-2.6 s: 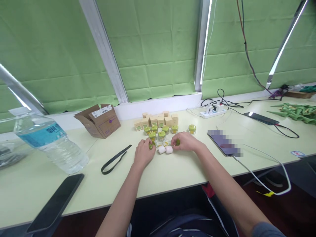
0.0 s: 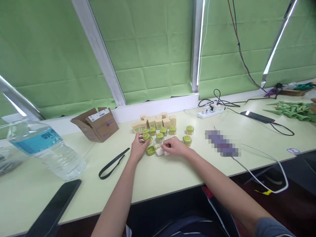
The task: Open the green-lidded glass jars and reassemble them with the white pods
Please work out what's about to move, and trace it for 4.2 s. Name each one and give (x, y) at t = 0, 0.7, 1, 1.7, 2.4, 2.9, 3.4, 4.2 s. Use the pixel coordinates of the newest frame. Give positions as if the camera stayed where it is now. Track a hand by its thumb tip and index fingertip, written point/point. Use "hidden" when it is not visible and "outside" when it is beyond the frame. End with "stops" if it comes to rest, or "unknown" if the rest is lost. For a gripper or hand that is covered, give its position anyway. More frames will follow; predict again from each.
clear glass jar: (151, 140) (162, 140) (163, 141) (164, 142) (162, 140) (163, 142) (161, 155) (159, 158)
green jar lid: (147, 136) (157, 139) (158, 141) (157, 141) (146, 139) stops
left hand: (150, 140)/(145, 135) (155, 140)/(153, 141) (155, 139)/(154, 142) (153, 139)/(153, 142) (144, 137)/(145, 139) stops
right hand: (162, 146)/(169, 151) (159, 148)/(158, 134) (159, 149)/(157, 136) (158, 149)/(156, 136) (161, 145)/(159, 134) (162, 147)/(160, 135) (160, 166)/(164, 157) (159, 172)/(163, 164)

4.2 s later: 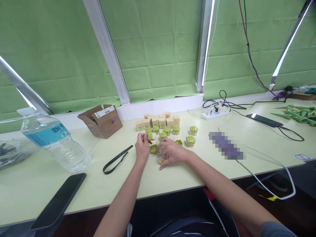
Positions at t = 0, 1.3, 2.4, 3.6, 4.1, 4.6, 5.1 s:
green jar lid: (150, 136) (161, 139) stops
white pod: (155, 136) (165, 139) (165, 138) (162, 140) (165, 138) (165, 138) (167, 136)
left hand: (147, 134)/(147, 137) (158, 138)/(158, 139) (165, 143)/(162, 135) (160, 140)/(162, 136) (163, 141)/(163, 137) (166, 145)/(164, 137) (164, 143)/(161, 136)
right hand: (162, 170)/(166, 163) (162, 143)/(161, 135) (163, 143)/(161, 135) (162, 144)/(159, 137) (164, 142)/(162, 135) (164, 142)/(163, 134) (167, 138)/(165, 132)

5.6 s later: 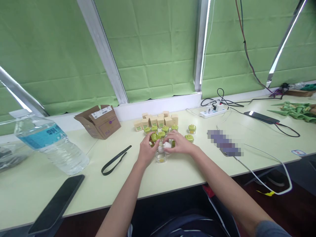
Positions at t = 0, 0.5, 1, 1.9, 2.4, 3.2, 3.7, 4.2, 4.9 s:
green jar lid: (155, 138) (154, 137) (155, 137) (156, 138) (160, 141) (165, 139) stops
white pod: (167, 145) (174, 148) (176, 149) (178, 150) stops
left hand: (159, 140)/(156, 133) (159, 140)/(156, 134) (159, 140)/(156, 133) (161, 141)/(158, 133) (165, 146)/(163, 134) (160, 141)/(159, 138) (160, 142)/(161, 140) (161, 143)/(163, 142) (161, 143)/(162, 135)
right hand: (166, 150)/(164, 145) (172, 156)/(175, 148) (175, 154)/(175, 149) (168, 140)/(168, 141) (164, 142)/(163, 142) (166, 139)/(168, 142) stops

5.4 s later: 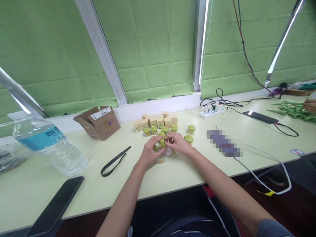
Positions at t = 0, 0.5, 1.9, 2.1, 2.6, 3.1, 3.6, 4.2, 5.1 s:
green jar lid: (162, 143) (162, 142) (150, 134) (146, 135) (144, 139) (147, 141) (148, 143) stops
left hand: (164, 148)/(165, 137) (164, 147)/(164, 137) (153, 139)/(148, 132) (150, 138)/(145, 132) (148, 140)/(143, 136) (149, 142)/(145, 138) (151, 143)/(151, 144) (151, 143)/(152, 143) (151, 140)/(151, 136)
right hand: (165, 143)/(166, 144) (165, 142)/(166, 143) (169, 133)/(171, 134) (169, 134)/(171, 135) (167, 136)/(169, 134) (174, 134)/(173, 135) (175, 136)/(174, 136) (175, 131)/(173, 134) (180, 136)/(177, 137)

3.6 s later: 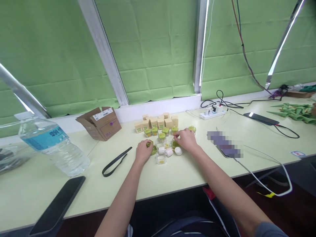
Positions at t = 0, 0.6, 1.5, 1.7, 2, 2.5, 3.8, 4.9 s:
clear glass jar: hidden hidden hidden hidden hidden (176, 142) (167, 141) (167, 143)
green jar lid: hidden hidden hidden hidden hidden (175, 137) (155, 135) (162, 141)
left hand: (151, 144)/(152, 144) (152, 144)/(153, 144) (151, 141)/(152, 137) (153, 141)/(155, 138) (154, 140)/(155, 137) (167, 147)/(165, 140) (159, 141)/(153, 134) (158, 141)/(159, 144)
right hand: (176, 137)/(174, 137) (176, 132)/(174, 135) (180, 137)/(177, 138) (181, 137)/(179, 138) (179, 132)/(177, 134) (175, 128)/(173, 130) (162, 146)/(161, 132) (161, 148)/(159, 135)

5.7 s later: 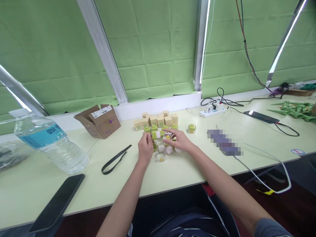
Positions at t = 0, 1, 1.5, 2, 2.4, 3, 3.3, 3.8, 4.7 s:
clear glass jar: (167, 138) (182, 134) (180, 131) hidden hidden hidden hidden hidden hidden
green jar lid: (154, 135) (153, 135) (154, 136) (160, 140) (161, 137) (159, 138) stops
white pod: (159, 134) (157, 135) (158, 135) (164, 140) stops
left hand: (151, 135)/(152, 139) (148, 135)/(150, 140) (150, 135)/(151, 140) (156, 137)/(157, 142) (158, 138)/(159, 134) (162, 140)/(160, 134) (162, 141)/(160, 134) (161, 140)/(160, 136) (160, 139)/(161, 135)
right hand: (164, 141)/(162, 130) (180, 135)/(181, 130) (177, 132)/(177, 128) (163, 143)/(162, 139) (163, 144)/(161, 136) (163, 143)/(159, 132) (162, 144)/(159, 132) (162, 143)/(157, 135) (163, 141)/(160, 137)

